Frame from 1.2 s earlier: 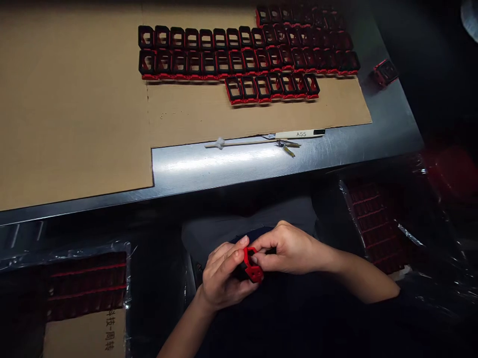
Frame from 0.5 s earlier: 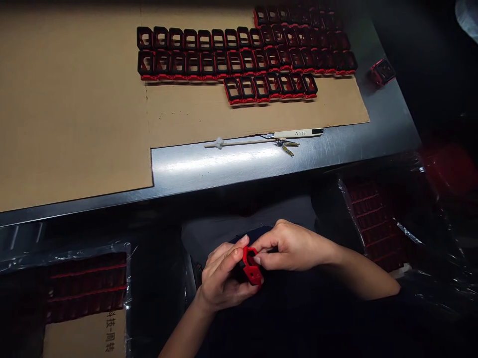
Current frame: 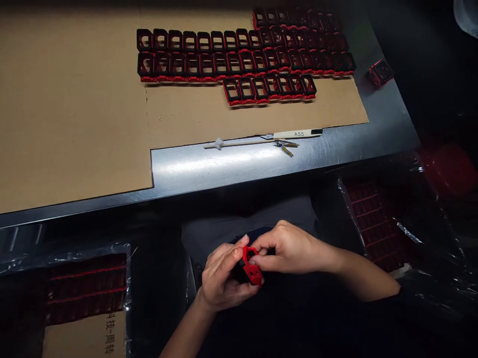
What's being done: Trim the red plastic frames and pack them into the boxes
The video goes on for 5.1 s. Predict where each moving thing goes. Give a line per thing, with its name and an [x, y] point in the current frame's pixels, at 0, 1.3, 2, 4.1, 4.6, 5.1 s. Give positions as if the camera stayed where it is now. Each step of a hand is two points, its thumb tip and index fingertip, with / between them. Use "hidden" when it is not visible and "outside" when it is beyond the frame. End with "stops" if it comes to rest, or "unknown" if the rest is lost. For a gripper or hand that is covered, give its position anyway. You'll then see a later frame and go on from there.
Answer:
red and black plastic frame: [252, 266] [245, 258] [246, 257] [121, 341] stops
red and black plastic frame: hidden hidden hidden hidden outside [253, 229]
left hand: [261, 275]/[243, 247] [256, 289]/[231, 235] [258, 284]/[234, 236] unknown
right hand: [255, 261]/[263, 269] [248, 271]/[248, 257] [249, 272]/[252, 251] [231, 249]/[239, 243] [237, 250]/[240, 244] [246, 223]/[241, 212]

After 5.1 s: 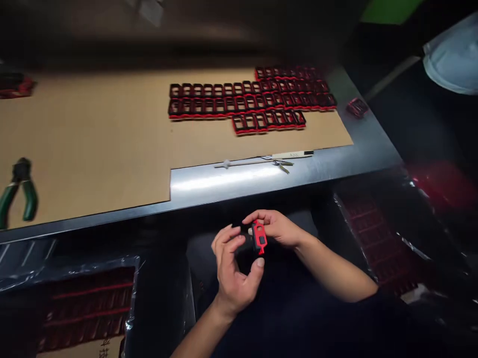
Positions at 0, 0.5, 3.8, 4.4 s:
red and black plastic frame: [256, 238] [259, 252] [229, 254] [237, 252]
left hand: [258, 258]/[246, 237] [267, 269]/[257, 235] [245, 272]/[235, 246] [250, 261]/[232, 229]
right hand: [249, 232]/[245, 224] [251, 244]/[249, 230] [229, 265]/[234, 258] [241, 259]/[241, 262]

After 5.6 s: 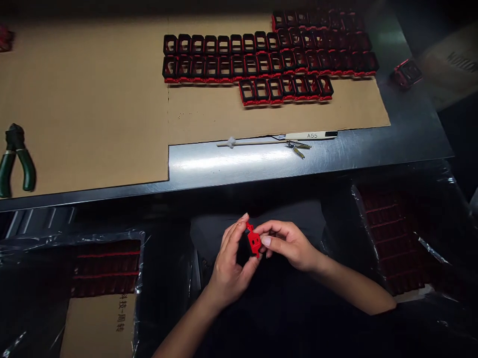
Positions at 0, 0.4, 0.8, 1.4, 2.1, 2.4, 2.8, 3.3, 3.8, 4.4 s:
left hand: [256, 252]/[245, 220] [251, 250]/[231, 222] [253, 254]/[236, 226] [248, 246]/[250, 230] [254, 249]/[246, 238] [246, 245]/[246, 241] [248, 246]/[239, 228] [252, 255]/[240, 222] [239, 263]/[245, 228] [228, 243]/[250, 236]
right hand: [259, 241]/[251, 236] [264, 275]/[247, 239] [257, 253]/[255, 247] [258, 263]/[256, 250] [263, 232]/[255, 229] [263, 238]/[255, 228] [261, 246]/[256, 234] [255, 251]/[250, 246] [251, 259]/[247, 246] [251, 271]/[252, 239]

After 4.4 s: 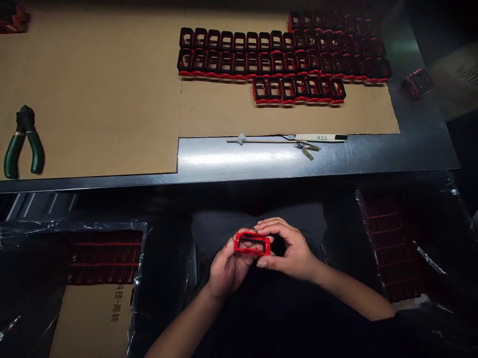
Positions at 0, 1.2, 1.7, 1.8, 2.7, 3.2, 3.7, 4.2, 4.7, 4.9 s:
red and black plastic frame: [252, 244] [250, 237] [256, 241] [258, 249] [265, 249] [265, 249] [261, 247] [233, 249] [249, 249] [254, 254]
metal nail clippers: [306, 148] [306, 148] [312, 155] [307, 189] [284, 254] [283, 256] [275, 255] [308, 154] stops
left hand: [234, 238]/[256, 233] [257, 245]/[240, 218] [259, 254]/[250, 220] [263, 261]/[256, 225] [269, 265]/[262, 226] [271, 267]/[264, 226] [269, 268]/[257, 226] [244, 272]/[230, 230] [261, 267]/[243, 228] [263, 266]/[247, 232]
right hand: [256, 267]/[258, 236] [264, 248]/[268, 237] [307, 161]/[314, 156] [305, 196]/[306, 186] [278, 271]/[277, 268] [278, 273]/[274, 270] [276, 267]/[273, 267] [307, 164]/[312, 158] [255, 255]/[243, 250] [256, 254]/[242, 247]

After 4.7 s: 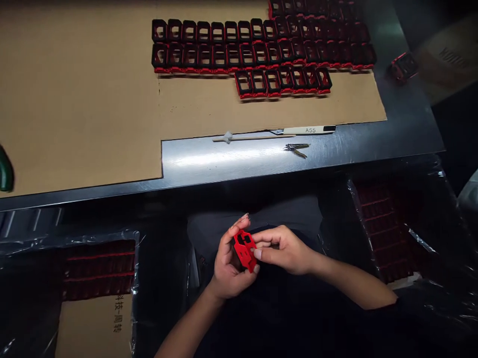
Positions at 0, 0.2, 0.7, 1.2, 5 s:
right hand: [250, 256]/[238, 251] [251, 255]/[237, 248] [254, 256]/[243, 245] [252, 260]/[247, 242] unknown

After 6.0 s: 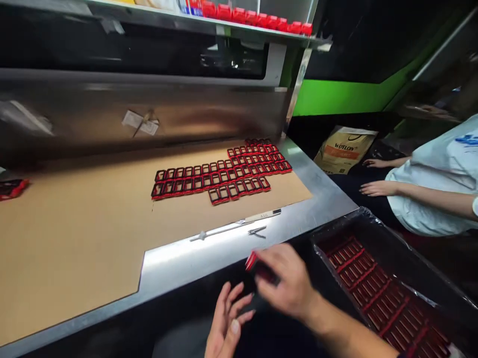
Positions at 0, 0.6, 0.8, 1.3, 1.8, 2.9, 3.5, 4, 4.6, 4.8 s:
red and black plastic frame: [261, 267] [251, 346] [246, 342] [248, 343] [248, 344] [243, 326] [246, 336] [247, 344] [248, 340] [248, 338]
red and black plastic frame: [280, 222] outside outside outside outside outside outside outside outside [227, 356]
right hand: [264, 262]/[258, 240] outside/[225, 311] outside/[221, 310] outside/[229, 307] outside/[231, 309] [242, 345]/[236, 340] [242, 352]/[238, 355] [240, 345]/[239, 331] [243, 347]/[243, 343] [245, 351]/[244, 343]

